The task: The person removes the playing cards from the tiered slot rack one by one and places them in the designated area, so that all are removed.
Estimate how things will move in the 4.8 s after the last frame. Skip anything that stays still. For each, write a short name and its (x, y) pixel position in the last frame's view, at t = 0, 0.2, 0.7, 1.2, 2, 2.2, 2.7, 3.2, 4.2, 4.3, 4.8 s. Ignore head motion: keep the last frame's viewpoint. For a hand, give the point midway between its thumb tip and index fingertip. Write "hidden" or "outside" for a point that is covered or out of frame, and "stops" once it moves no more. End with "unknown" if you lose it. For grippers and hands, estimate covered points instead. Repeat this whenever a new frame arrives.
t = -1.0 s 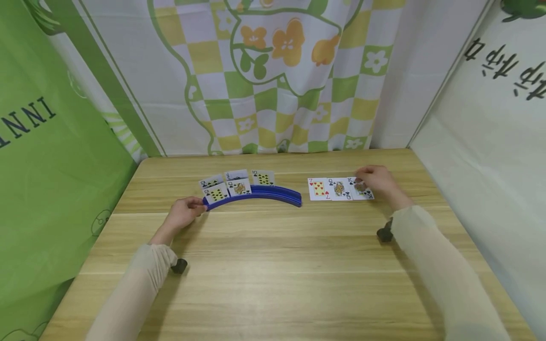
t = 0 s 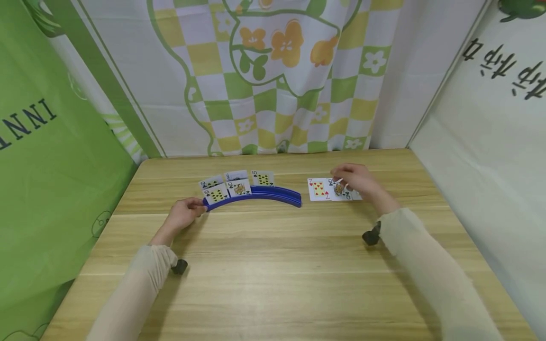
right hand: (336, 173) (333, 172) (328, 172) (317, 173) (302, 175) (300, 175) (293, 176) (287, 175) (277, 174) stops

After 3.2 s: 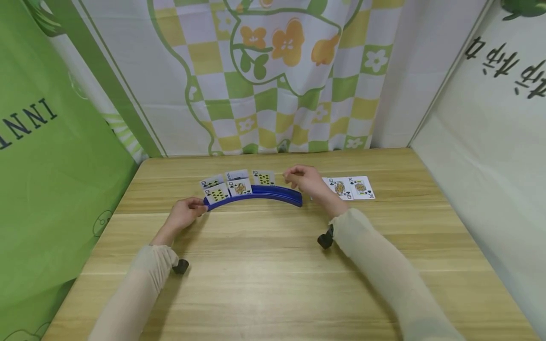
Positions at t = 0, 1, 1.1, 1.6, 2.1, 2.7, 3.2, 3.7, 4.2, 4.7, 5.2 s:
ten of spades playing card: (264, 179) (264, 179) (264, 179) (265, 179) (268, 175) (275, 177) (282, 178) (286, 179) (292, 179) (299, 182) (308, 185)
right hand: (288, 175) (278, 173) (277, 173) (277, 173) (282, 168) (288, 166) (295, 167) (298, 167) (304, 168) (312, 170) (320, 172)

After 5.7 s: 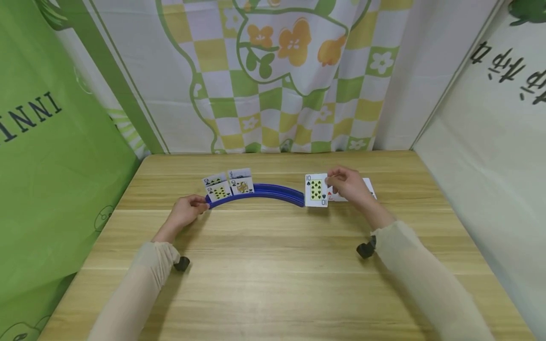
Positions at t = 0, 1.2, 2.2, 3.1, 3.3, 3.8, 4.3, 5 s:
ten of spades playing card: (317, 190) (323, 206) (324, 215) (329, 212) stops
right hand: (329, 177) (335, 192) (339, 202) (331, 194) (329, 192) (321, 188) (309, 184) (295, 182)

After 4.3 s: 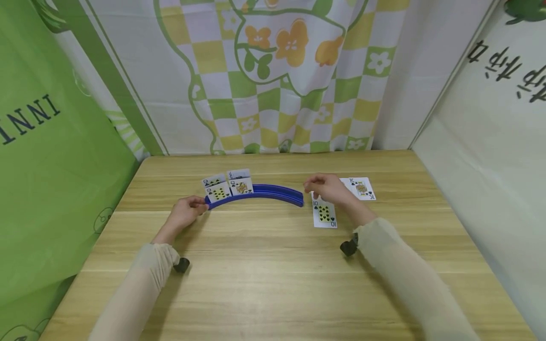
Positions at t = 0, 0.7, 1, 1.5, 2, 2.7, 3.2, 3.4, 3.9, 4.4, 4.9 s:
queen of spades playing card: (241, 188) (241, 188) (241, 188) (241, 188) (241, 188) (241, 188) (241, 188) (241, 188) (242, 188) (249, 192) (256, 195)
right hand: (308, 184) (294, 182) (288, 182) (279, 183) (272, 183) (263, 182) (258, 180) (256, 180) (254, 181) (256, 177) (263, 179)

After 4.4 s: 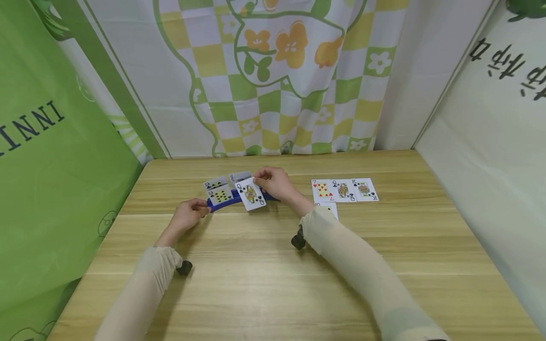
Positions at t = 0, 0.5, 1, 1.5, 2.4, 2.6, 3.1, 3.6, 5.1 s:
queen of spades playing card: (251, 194) (258, 197) (269, 195) (279, 193) (300, 194) (305, 194) (318, 197) (333, 202) (349, 216)
right hand: (258, 179) (265, 181) (276, 179) (288, 177) (310, 177) (315, 177) (330, 181) (344, 185) (361, 201)

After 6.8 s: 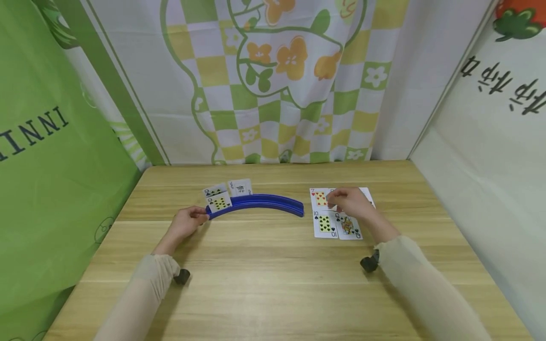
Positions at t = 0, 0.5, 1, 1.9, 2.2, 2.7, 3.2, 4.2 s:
right hand: (331, 197) (314, 193) (298, 190) (276, 186) (267, 184) (260, 184) (255, 182) (258, 177)

